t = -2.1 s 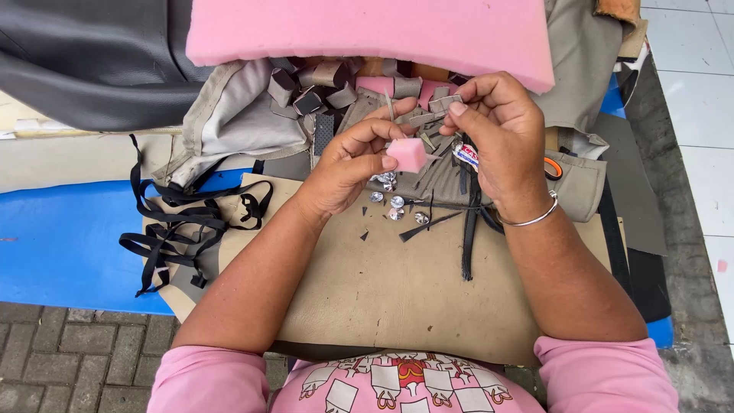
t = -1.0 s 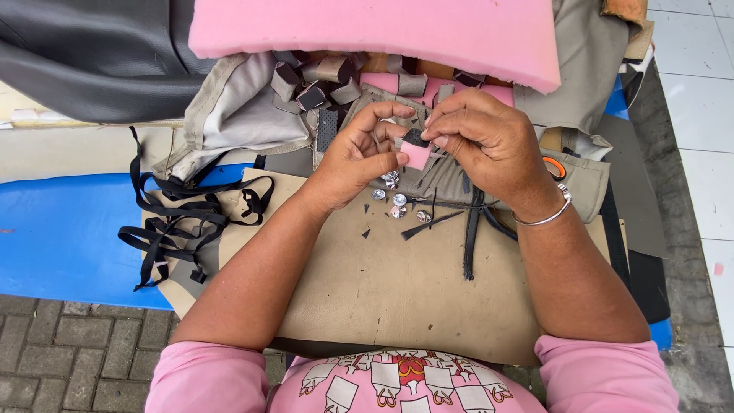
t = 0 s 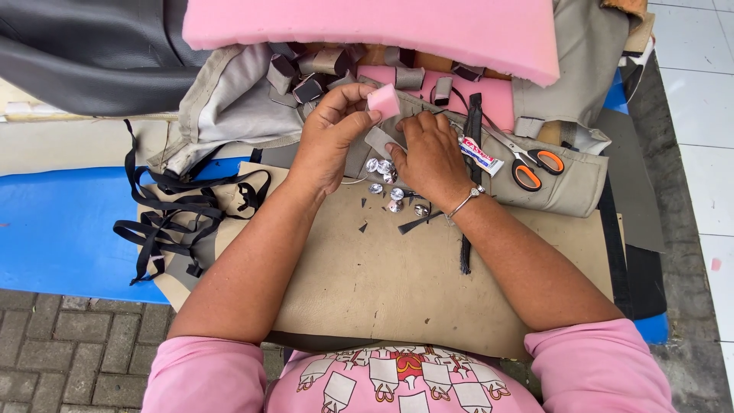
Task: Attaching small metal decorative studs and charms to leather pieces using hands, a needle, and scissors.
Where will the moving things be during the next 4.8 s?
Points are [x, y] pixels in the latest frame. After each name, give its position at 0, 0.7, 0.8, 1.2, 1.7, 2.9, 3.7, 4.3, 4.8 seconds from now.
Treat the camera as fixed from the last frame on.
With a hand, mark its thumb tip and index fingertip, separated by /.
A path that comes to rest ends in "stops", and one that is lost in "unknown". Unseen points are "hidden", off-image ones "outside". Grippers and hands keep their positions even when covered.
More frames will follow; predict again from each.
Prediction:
small pink foam block: [383, 102] [388, 104] [385, 102] [391, 102] [413, 111] [402, 132] [403, 137] [407, 139] [409, 138]
gray fabric strip: [382, 142] [380, 144] [382, 145] [395, 156] [395, 156] [385, 115] [390, 122] [401, 130] [402, 130]
left hand: [382, 115]/[375, 92] [385, 119]/[377, 96] [385, 118]/[377, 95] [388, 118]/[381, 97] [394, 132]/[390, 100] [376, 112]/[370, 113] [383, 116]/[381, 118] [397, 138]/[388, 119] [399, 142]/[400, 120]
right hand: [392, 150]/[401, 129] [393, 158]/[393, 149] [391, 158]/[389, 132] [406, 125]/[420, 69] [420, 119]/[422, 80] [403, 145]/[415, 80] [408, 148]/[414, 86] [400, 145]/[414, 82] [401, 144]/[418, 76]

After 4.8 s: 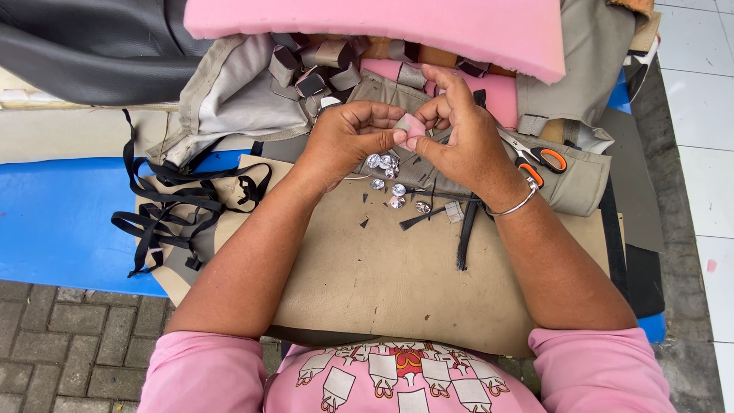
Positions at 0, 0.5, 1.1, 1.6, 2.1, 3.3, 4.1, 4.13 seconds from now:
small pink foam block: [414, 134] [393, 106] [390, 100] [378, 96] [390, 105] [410, 122] [443, 146] [443, 146]
gray fabric strip: [407, 126] [418, 108] [406, 97] [377, 89] [395, 112] [403, 124] [432, 142] [431, 142]
left hand: [403, 138]/[405, 115] [383, 106]/[385, 92] [386, 100]/[378, 88] [380, 96]/[371, 89] [392, 120]/[389, 83] [399, 116]/[398, 108] [436, 161]/[432, 118] [435, 161]/[434, 122]
right hand: [406, 141]/[424, 71] [423, 118]/[423, 80] [410, 130]/[416, 83] [401, 135]/[403, 87] [413, 127]/[427, 73] [408, 148]/[415, 98] [431, 154]/[446, 121] [434, 154]/[452, 115]

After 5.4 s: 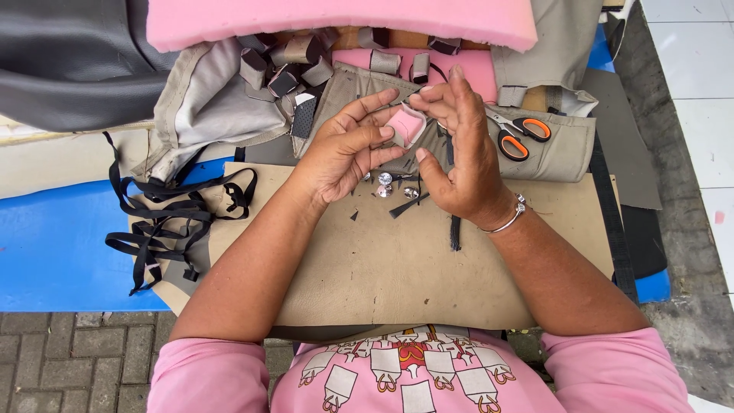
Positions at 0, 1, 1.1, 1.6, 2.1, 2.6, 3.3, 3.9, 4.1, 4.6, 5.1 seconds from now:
small pink foam block: [405, 126] [397, 135] [391, 131] [385, 129] [387, 132] [384, 132] [401, 166] [391, 142] [391, 141] [392, 140] [395, 145]
gray fabric strip: [413, 116] [410, 117] [403, 112] [397, 108] [397, 114] [395, 113] [419, 154] [404, 125] [405, 123] [404, 122] [409, 128]
small glue tube: [461, 132] [461, 132] [461, 132] [460, 116] [464, 117] [467, 122] [429, 113] [448, 117] [442, 116] [422, 129] [427, 129]
left hand: [391, 132]/[396, 95] [389, 145]/[400, 105] [384, 141]/[393, 101] [375, 131]/[393, 102] [388, 134]/[393, 96] [383, 134]/[393, 107] [405, 170]/[422, 129] [399, 149]/[397, 98] [400, 148]/[398, 99] [402, 147]/[402, 99] [404, 151]/[405, 100]
right hand: [424, 147]/[457, 76] [475, 98]/[487, 47] [486, 96]/[479, 74] [458, 122]/[462, 111] [445, 124]/[444, 113] [462, 145]/[442, 118] [435, 121]/[423, 98] [432, 120]/[436, 99] [429, 117]/[433, 98] [425, 123]/[424, 115] [420, 122]/[423, 122]

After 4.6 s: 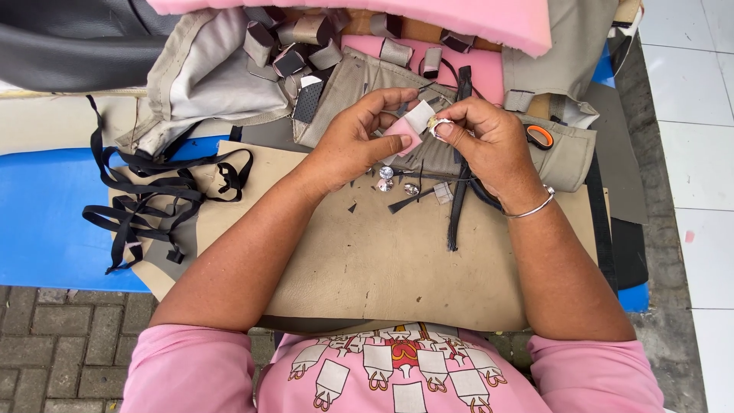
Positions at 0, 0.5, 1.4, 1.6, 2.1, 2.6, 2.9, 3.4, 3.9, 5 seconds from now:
small pink foam block: [403, 137] [406, 142] [399, 115] [400, 114] [390, 104] [393, 109] [396, 112] stops
gray fabric strip: [417, 119] [421, 126] [396, 93] [395, 91] [386, 80] [389, 86] [393, 89] stops
small glue tube: [442, 127] [445, 128] [421, 142] [419, 142] [438, 125] [445, 102] [474, 113] [460, 130] [434, 139] [434, 139]
left hand: [413, 144]/[417, 95] [414, 148]/[419, 96] [400, 116]/[383, 78] [401, 114]/[383, 78] [388, 102]/[370, 66] [389, 106]/[367, 72] [394, 110]/[375, 75] [397, 112]/[379, 78] stops
right hand: [439, 122]/[438, 114] [432, 120]/[436, 121] [411, 142]/[416, 140] [411, 141]/[416, 143] [431, 124]/[437, 129] [457, 113]/[468, 93] [455, 113]/[482, 102] [454, 107]/[471, 117] [439, 128]/[450, 73] [457, 113]/[461, 85]

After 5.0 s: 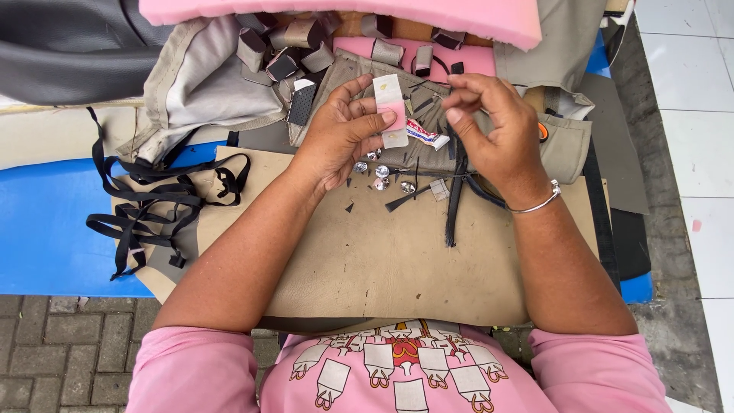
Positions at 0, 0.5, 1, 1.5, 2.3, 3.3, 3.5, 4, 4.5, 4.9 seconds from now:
small pink foam block: [391, 116] [401, 132] [401, 127] [395, 118] [400, 125] [399, 121] [400, 123] [402, 125] [406, 134] [408, 134]
gray fabric strip: [388, 93] [409, 116] [404, 105] [393, 92] [399, 100] [400, 99] [401, 100] [404, 103] [411, 114] [411, 120]
left hand: [392, 115]/[372, 78] [414, 141]/[387, 71] [410, 138]/[377, 69] [395, 115]/[367, 71] [402, 124]/[376, 77] [404, 134]/[376, 71] [403, 134]/[376, 73] [406, 138]/[379, 74] [408, 147]/[387, 76] [409, 147]/[386, 81]
right hand: [450, 109]/[453, 81] [419, 133]/[413, 92] [478, 91]/[508, 43] [431, 131]/[458, 53] [401, 140]/[431, 73] [439, 114]/[468, 62] [484, 115]/[484, 58] [463, 91]/[473, 65] [425, 130]/[413, 108] [429, 129]/[419, 97]

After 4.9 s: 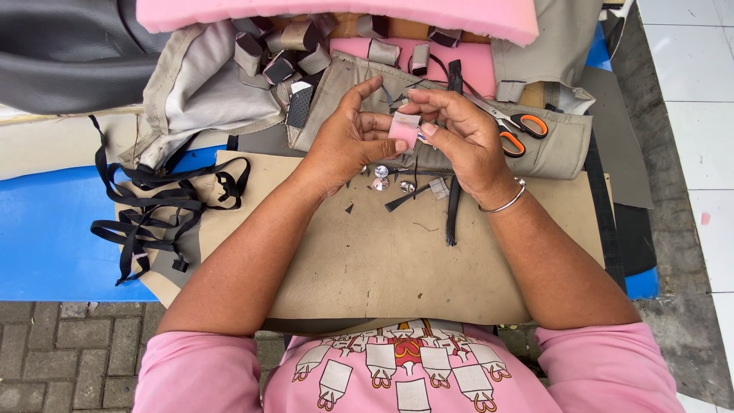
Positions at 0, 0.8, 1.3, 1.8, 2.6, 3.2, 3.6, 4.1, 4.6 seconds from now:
small pink foam block: [403, 134] [397, 130] [399, 127] [399, 129] [402, 129] [407, 126] [403, 116] stops
gray fabric strip: [406, 120] [396, 135] [399, 128] [399, 130] [402, 131] [408, 124] [403, 115] [405, 115] [408, 118]
left hand: [405, 147]/[381, 81] [392, 122]/[378, 90] [395, 124]/[377, 87] [393, 117]/[379, 88] [397, 125]/[372, 78] [409, 129]/[377, 78] [402, 122]/[372, 77] [405, 129]/[375, 73] [416, 138]/[378, 76]
right hand: [423, 128]/[412, 97] [415, 140]/[401, 112] [406, 135]/[409, 91] [408, 130]/[410, 93] [408, 131]/[414, 85] [416, 125]/[430, 74] [416, 118]/[436, 65] [418, 111]/[405, 93] [420, 108]/[409, 102]

